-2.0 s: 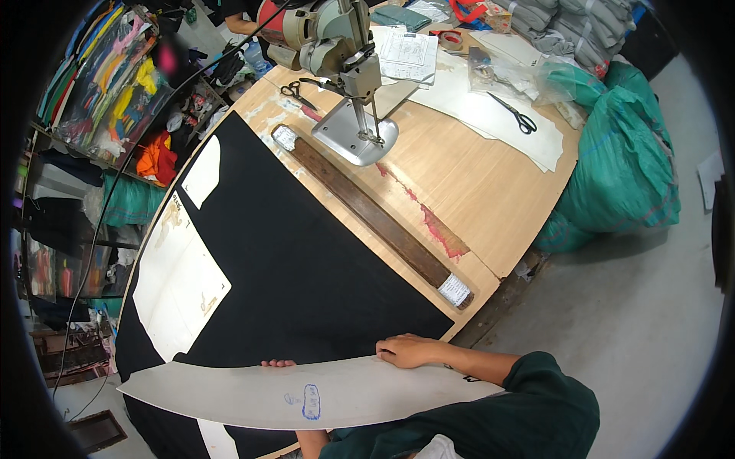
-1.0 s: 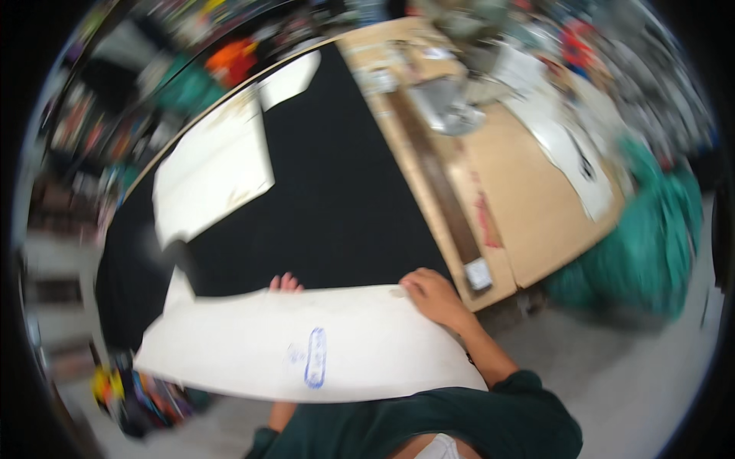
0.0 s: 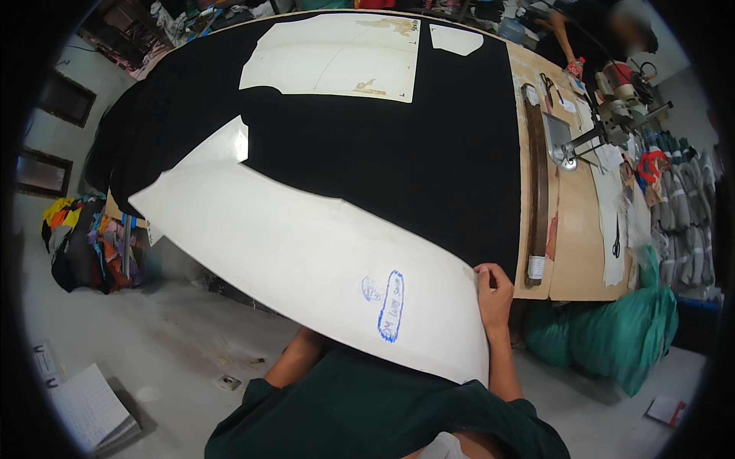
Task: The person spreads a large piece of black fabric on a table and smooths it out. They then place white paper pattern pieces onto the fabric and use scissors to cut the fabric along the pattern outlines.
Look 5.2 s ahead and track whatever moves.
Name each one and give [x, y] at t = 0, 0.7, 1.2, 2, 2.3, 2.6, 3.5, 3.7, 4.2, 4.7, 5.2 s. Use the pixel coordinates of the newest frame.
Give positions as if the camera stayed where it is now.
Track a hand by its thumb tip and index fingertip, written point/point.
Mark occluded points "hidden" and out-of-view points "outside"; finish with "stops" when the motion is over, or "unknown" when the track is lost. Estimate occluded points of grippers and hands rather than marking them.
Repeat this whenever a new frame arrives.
large white shirt-body pattern with blue label: [327, 270] [299, 158] [301, 165] [306, 172] [307, 170] [305, 170] [314, 170] stops
left hand: [310, 254]/[336, 244] [239, 225]/[251, 223] [264, 216]/[266, 208] [264, 232]/[269, 227] [267, 233]/[271, 232] [264, 232]/[268, 230] [251, 242]/[254, 240] [302, 231]/[298, 224] [574, 219]/[574, 208] [568, 218]/[570, 203] [563, 221]/[565, 207]
right hand: [484, 270]/[480, 270] [484, 142]/[513, 143] [375, 120]/[383, 98] [408, 246]/[417, 238] [405, 243]/[415, 234] [404, 240]/[413, 231] [422, 269]/[424, 256] [510, 288]/[512, 278] [599, 290]/[603, 293] [599, 294]/[602, 296] [600, 295]/[601, 300]

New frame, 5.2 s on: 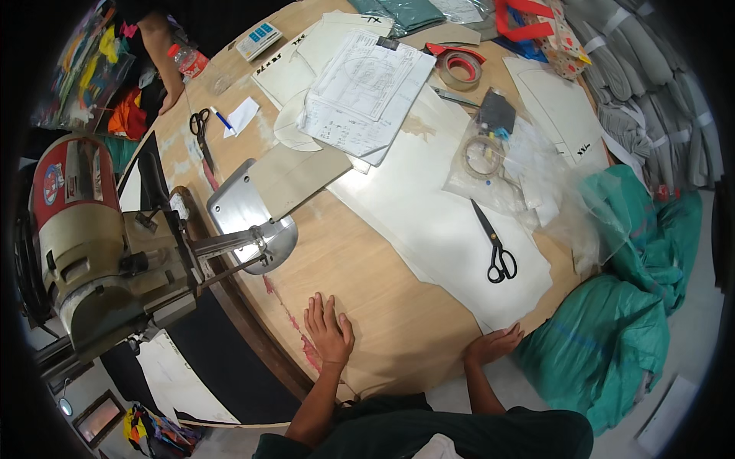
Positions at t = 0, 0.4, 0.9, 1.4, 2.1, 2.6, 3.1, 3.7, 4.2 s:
left hand: [341, 317]/[330, 298] [341, 317]/[332, 299] [349, 314]/[338, 299] [272, 425]/[275, 417] [248, 414]/[250, 407] [307, 411]/[298, 401] [321, 407]/[307, 394] [237, 423]/[235, 417] [218, 413]/[219, 407]
right hand: [507, 331]/[518, 326] [507, 330]/[520, 325] [512, 305]/[524, 299] [501, 323]/[515, 316] [380, 386]/[380, 381] [459, 355]/[457, 340] [454, 361]/[451, 351] [472, 354]/[478, 345] [249, 417]/[248, 410]

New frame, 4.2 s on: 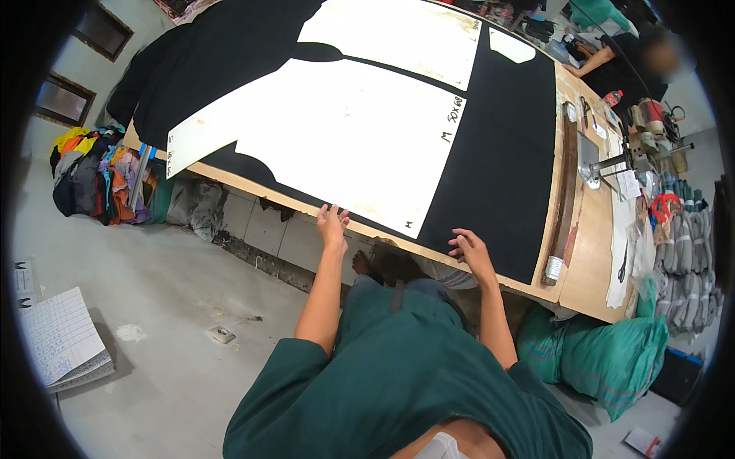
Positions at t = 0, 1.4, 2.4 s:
large white shirt-body pattern with blue label: [350, 138] [245, 59] [212, 66]
white sleeve pattern piece: [212, 124] [212, 124] [245, 126]
left hand: [335, 206]/[326, 204] [144, 62]/[147, 56] [177, 159]/[170, 161]
right hand: [460, 238]/[455, 232] [356, 177]/[357, 171] [316, 109]/[321, 107]

